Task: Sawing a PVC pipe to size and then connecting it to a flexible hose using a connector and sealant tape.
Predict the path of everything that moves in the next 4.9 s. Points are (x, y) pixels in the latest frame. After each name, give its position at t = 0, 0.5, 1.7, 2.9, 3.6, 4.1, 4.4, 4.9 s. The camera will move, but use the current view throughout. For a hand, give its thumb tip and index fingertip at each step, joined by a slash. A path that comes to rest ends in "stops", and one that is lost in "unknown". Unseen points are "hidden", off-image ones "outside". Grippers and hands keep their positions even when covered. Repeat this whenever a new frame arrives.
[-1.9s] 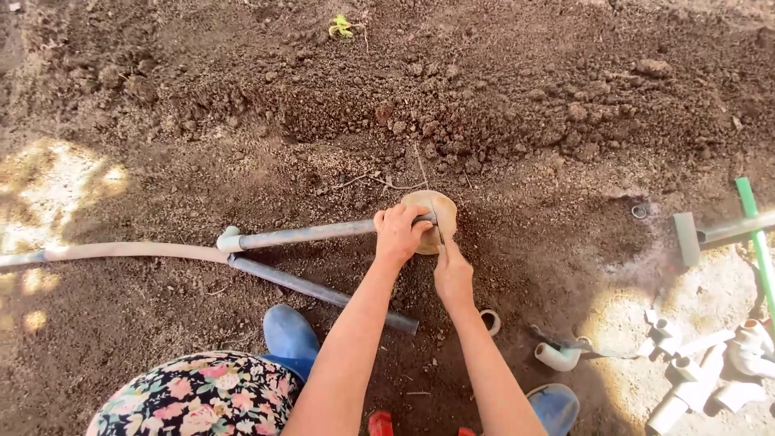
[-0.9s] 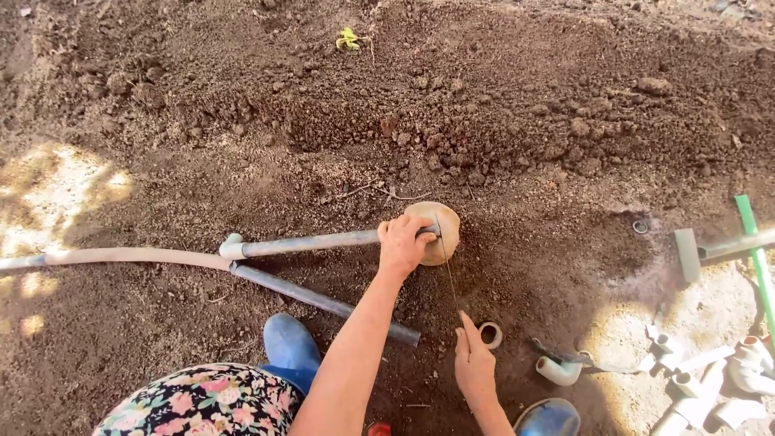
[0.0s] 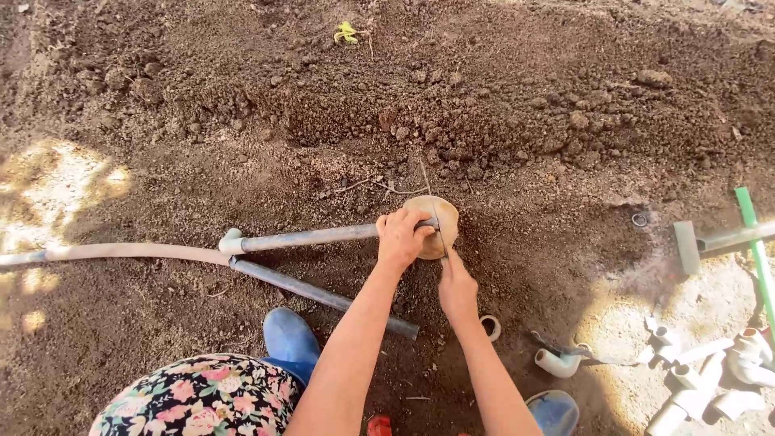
hacksaw blade with black handle: (434, 214) (445, 250) (446, 267) (442, 245) (448, 268) (437, 225) (443, 261) (447, 263)
right hand: (447, 266)/(449, 248) (455, 300)/(456, 283) (455, 322)/(457, 302) (452, 303)/(454, 285) (454, 325)/(458, 303) (449, 279)/(449, 264) (450, 317)/(452, 297) (459, 327)/(457, 304)

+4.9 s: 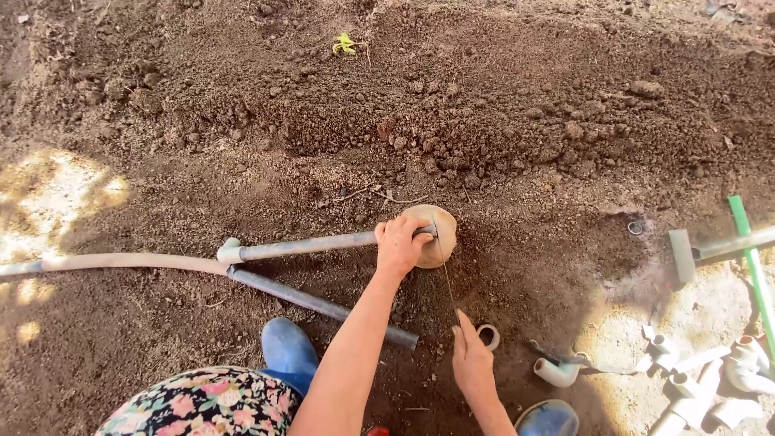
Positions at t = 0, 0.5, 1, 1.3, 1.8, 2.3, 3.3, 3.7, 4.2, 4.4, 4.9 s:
hacksaw blade with black handle: (446, 270) (437, 237) (429, 214) (446, 271) (445, 269) (434, 229) (429, 216) (445, 273) (444, 263) (439, 248) (444, 270)
right hand: (458, 334)/(456, 311) (448, 289)/(449, 271) (444, 260)/(445, 243) (455, 333)/(458, 311) (454, 320)/(454, 301) (449, 288)/(449, 272) (445, 266)/(445, 252) (455, 332)/(458, 311) (453, 321)/(455, 301) (452, 298)/(452, 280) (453, 330)/(457, 308)

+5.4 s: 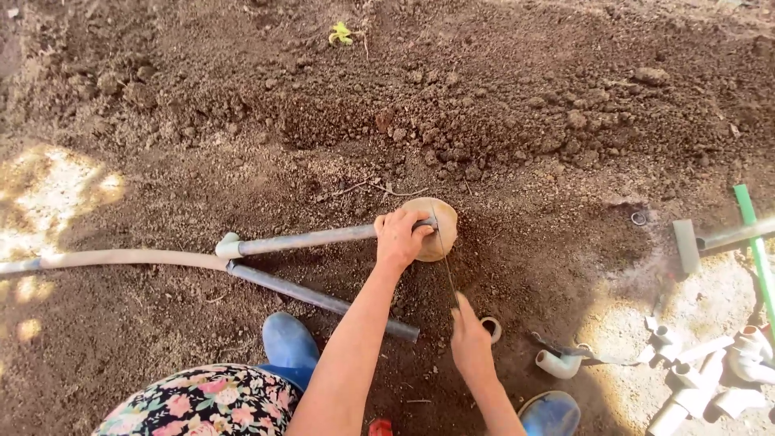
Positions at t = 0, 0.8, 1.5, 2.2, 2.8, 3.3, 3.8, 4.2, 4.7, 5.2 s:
hacksaw blade with black handle: (444, 254) (434, 221) (431, 212) (431, 207) (451, 274) (447, 277) (436, 270) (427, 217) (438, 269) (427, 217)
left hand: (434, 229)/(426, 216) (434, 230)/(427, 216) (431, 229)/(425, 215) (428, 229)/(426, 222) (427, 230)/(423, 224) (415, 236)/(417, 228) (416, 241)/(420, 232) (418, 234)/(418, 233) (421, 238)/(419, 235) (417, 233)/(420, 234)
right hand: (456, 312)/(456, 293) (450, 273)/(451, 258) (448, 264)/(447, 247) (444, 263)/(445, 243) (464, 327)/(466, 308) (459, 336)/(465, 312) (442, 336)/(449, 312) (440, 278)/(444, 256) (450, 328)/(452, 306) (439, 256)/(440, 232)

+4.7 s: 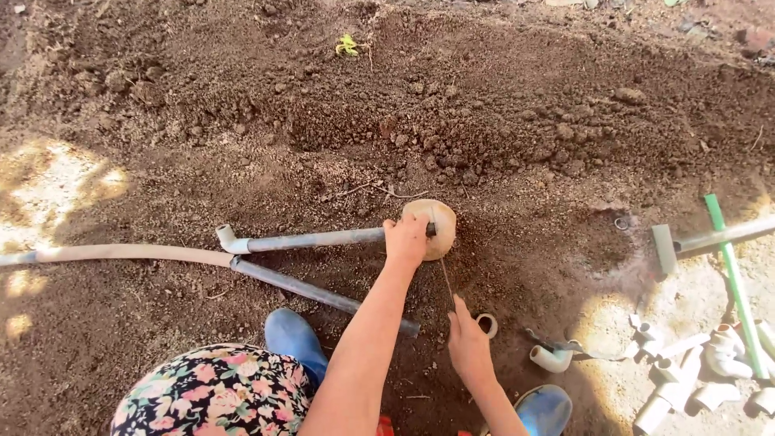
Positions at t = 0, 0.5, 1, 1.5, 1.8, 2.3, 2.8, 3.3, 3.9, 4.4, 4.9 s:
grey PVC pipe with white elbow: (327, 239) (329, 238) (327, 238) (326, 241) (328, 233) (326, 237) (327, 239) (328, 241) (375, 253) (422, 249) (388, 284)
hacksaw blade with black handle: (442, 260) (433, 210) (443, 264) (431, 213) (429, 206) (443, 262) (430, 210) (453, 269) (488, 287) (518, 232) (508, 258)
left hand: (423, 234)/(423, 230) (421, 227)/(424, 228) (417, 233)/(422, 230) (417, 227)/(421, 234) (421, 234)/(421, 232) (420, 233)/(423, 231) (417, 232)/(421, 227) (427, 240)/(425, 227) (438, 238)/(448, 227) (466, 222)/(468, 210) (495, 232)/(490, 217)
right hand: (454, 316)/(455, 296) (444, 246)/(445, 225) (455, 320)/(458, 300) (444, 251)/(444, 221) (444, 251)/(446, 221) (452, 320)/(457, 299) (444, 248)/(441, 225) (468, 327)/(470, 309) (492, 329)/(498, 316) (535, 342)/(538, 304) (531, 366)/(535, 328)

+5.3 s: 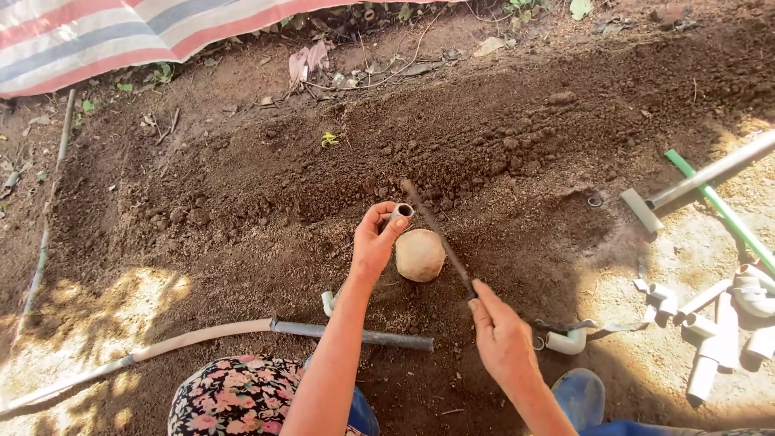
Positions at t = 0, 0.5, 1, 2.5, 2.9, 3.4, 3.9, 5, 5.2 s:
grey PVC pipe with white elbow: (352, 276) (350, 280) (359, 275) (377, 276) (371, 238) (271, 250) (246, 270) (237, 274) (230, 277)
hacksaw blade with black handle: (440, 236) (423, 238) (430, 233) (479, 220) (495, 257) (493, 273) (485, 264) stops
straight dark grey pipe: (361, 337) (361, 337) (361, 337) (361, 337) (361, 337) (361, 337) (361, 337) (344, 334) (343, 333)
left hand: (407, 220)/(403, 211) (407, 221)/(404, 214) (412, 221)/(409, 215) (442, 250)/(433, 233) (381, 177)/(382, 161) (329, 224)/(336, 206) (332, 249)/(338, 235) (339, 279)/(345, 263) (336, 283)/(340, 269)
right hand: (475, 307)/(476, 282) (463, 312)/(463, 283) (472, 308)/(473, 279) (504, 288)/(495, 266) (500, 300)/(511, 293) (495, 305)/(510, 298) (486, 297)/(504, 291) (408, 366)/(401, 345) (415, 343)/(416, 328)

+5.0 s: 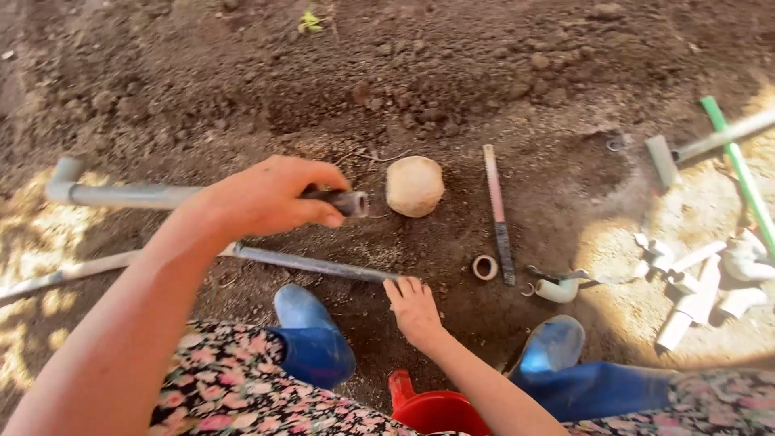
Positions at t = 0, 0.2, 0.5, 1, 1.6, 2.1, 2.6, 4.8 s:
grey PVC pipe with white elbow: (194, 197) (183, 201) (203, 184) (214, 181) (203, 181) (272, 171) (297, 227) (297, 227)
left hand: (344, 221)/(350, 198) (338, 225)/(342, 204) (357, 226)/(363, 203) (355, 221)/(361, 210) (356, 224)/(360, 212) (393, 278)/(395, 282) (377, 222)/(391, 213) (303, 200)/(302, 161)
right hand: (393, 305)/(388, 283) (404, 282)/(406, 267) (470, 272)/(482, 250) (469, 264)/(479, 255) (474, 255)/(480, 251) (434, 227)/(397, 235) (417, 257)/(428, 242) unknown

